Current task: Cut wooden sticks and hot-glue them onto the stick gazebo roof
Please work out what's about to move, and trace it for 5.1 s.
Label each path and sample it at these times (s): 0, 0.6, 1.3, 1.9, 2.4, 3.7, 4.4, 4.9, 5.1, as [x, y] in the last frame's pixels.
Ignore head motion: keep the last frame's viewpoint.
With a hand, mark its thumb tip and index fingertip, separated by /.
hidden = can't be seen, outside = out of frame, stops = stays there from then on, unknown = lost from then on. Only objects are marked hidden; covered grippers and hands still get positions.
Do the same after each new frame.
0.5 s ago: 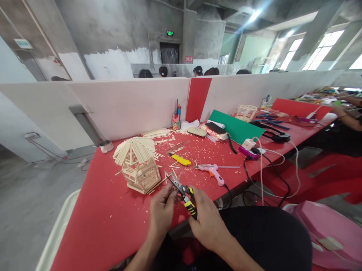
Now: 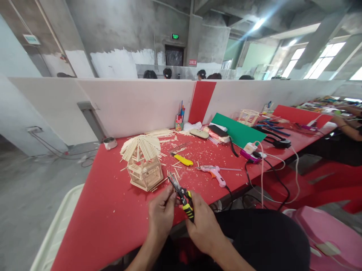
short wooden stick: [173, 187] [158, 183] [135, 164] [135, 160] [135, 160] [134, 158] [135, 159] [141, 177] [176, 193]
black and yellow cutting pliers: [184, 198] [189, 184] [195, 194] stops
left hand: [178, 194]/[179, 186] [160, 186]/[162, 192] [131, 164]/[135, 170] [133, 160]/[132, 171] [131, 161]/[130, 167] [131, 160]/[130, 165] [128, 161]/[131, 163] [141, 184]/[143, 189] [172, 201]/[173, 208]
right hand: [191, 217]/[186, 192] [194, 196]/[197, 180] [149, 168]/[137, 155] [144, 162]/[135, 151] [143, 161]/[135, 151] [142, 162]/[134, 149] [142, 162]/[136, 149] [172, 174]/[167, 165] [182, 189]/[178, 189]

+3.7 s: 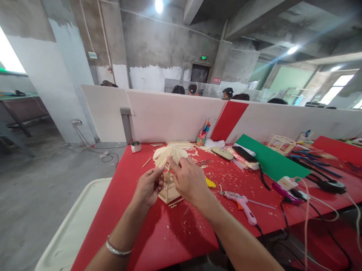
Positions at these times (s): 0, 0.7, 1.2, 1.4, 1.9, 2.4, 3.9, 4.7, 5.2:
short wooden stick: [167, 166] [167, 167] [173, 188] [206, 216] [205, 212] [201, 207] [194, 210] [193, 218] [184, 200]
black and yellow cutting pliers: [219, 242] [219, 242] [219, 242] [219, 242] [220, 211] [222, 220] [202, 228] [202, 233] [210, 210]
left hand: [166, 168]/[162, 172] [160, 168]/[163, 170] [174, 195]/[172, 201] [204, 225]/[202, 233] [210, 216]/[207, 218] [206, 212]/[200, 204] [198, 216]/[196, 210] [196, 223]/[196, 216] [187, 205]/[183, 210]
right hand: [174, 172]/[168, 157] [174, 172]/[169, 157] [204, 193]/[197, 181] [213, 213]/[206, 211] [213, 230]/[224, 206] [228, 246]/[223, 212] [208, 258]/[206, 223] [206, 267]/[202, 230] [213, 223]/[216, 205]

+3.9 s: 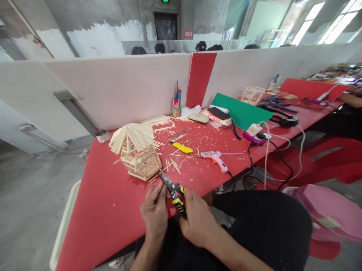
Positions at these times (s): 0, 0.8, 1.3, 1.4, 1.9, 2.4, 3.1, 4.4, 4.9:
short wooden stick: [164, 184] [162, 192] [150, 180] [148, 177] [121, 154] [116, 152] [118, 152] [118, 153] [120, 155]
black and yellow cutting pliers: [176, 195] [175, 200] [184, 177] [181, 192] stops
left hand: [168, 188]/[167, 183] [165, 196]/[165, 189] [151, 184]/[152, 189] [149, 181]/[149, 183] [119, 160]/[124, 168] [115, 152]/[120, 164] [115, 155]/[118, 162] [115, 154]/[119, 162] [118, 157]/[125, 163]
right hand: [184, 216]/[181, 189] [182, 223]/[177, 197] [187, 187]/[190, 171] [174, 180]/[175, 170] [126, 154]/[124, 144] [123, 157]/[117, 147] [124, 155]/[119, 145] [123, 156]/[119, 146] [126, 157]/[121, 148]

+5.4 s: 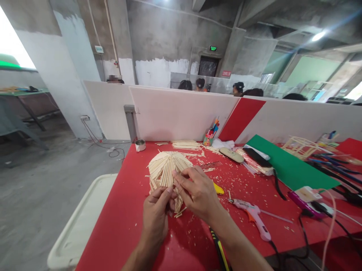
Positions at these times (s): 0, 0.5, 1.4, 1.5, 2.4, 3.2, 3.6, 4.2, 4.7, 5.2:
short wooden stick: [172, 181] [173, 180] [174, 178] [174, 177] [175, 181] [221, 227] [217, 221] [207, 213] [213, 214] [211, 216]
yellow utility knife: [218, 189] [218, 189] [218, 189] [218, 189] [218, 189] [218, 189] [218, 189] [211, 171] [235, 228] [231, 227]
left hand: [173, 187]/[174, 193] [175, 184]/[171, 192] [176, 182]/[171, 188] [176, 182]/[171, 189] [180, 183]/[174, 188] [222, 233]/[220, 239] [223, 227]/[217, 227] [211, 216]/[207, 217] [217, 216]/[214, 220] [215, 220]/[213, 225]
right hand: [178, 184]/[171, 172] [178, 183]/[171, 172] [179, 183]/[171, 171] [179, 183]/[171, 171] [216, 208]/[210, 193] [224, 218]/[220, 234] [228, 222]/[222, 215] [211, 177]/[212, 172] [239, 238]/[227, 215] [234, 235]/[225, 214]

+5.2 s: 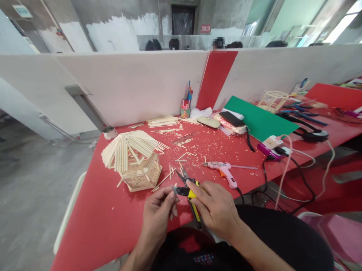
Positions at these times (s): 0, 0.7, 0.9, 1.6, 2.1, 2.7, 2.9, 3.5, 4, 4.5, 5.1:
short wooden stick: [174, 189] [164, 193] [163, 193] [161, 191] [136, 172] [124, 164] [124, 164] [124, 166] stops
yellow utility knife: [191, 193] [187, 195] [183, 199] [189, 150] [184, 149] stops
left hand: [176, 192]/[177, 196] [167, 196]/[168, 198] [167, 197]/[168, 200] [162, 194]/[163, 201] [137, 177]/[138, 184] [126, 168]/[127, 180] [126, 167]/[124, 181] [116, 172]/[120, 177] [126, 171]/[127, 178] [124, 171]/[127, 178] [122, 175]/[124, 179]
right hand: [194, 199]/[187, 183] [192, 201]/[181, 185] [189, 205]/[179, 189] [191, 157]/[189, 148] [149, 164]/[150, 169] [129, 164]/[125, 157] [129, 167]/[122, 156] stops

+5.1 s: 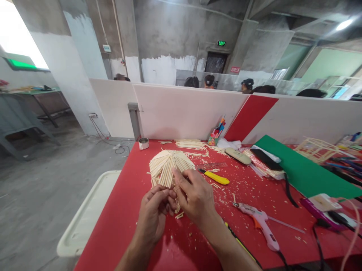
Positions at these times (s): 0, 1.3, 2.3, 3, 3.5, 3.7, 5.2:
left hand: [172, 189]/[172, 194] [175, 184]/[171, 196] [171, 188]/[169, 196] [173, 189]/[170, 194] [174, 185]/[170, 193] [175, 184]/[170, 192] [169, 183]/[164, 189]

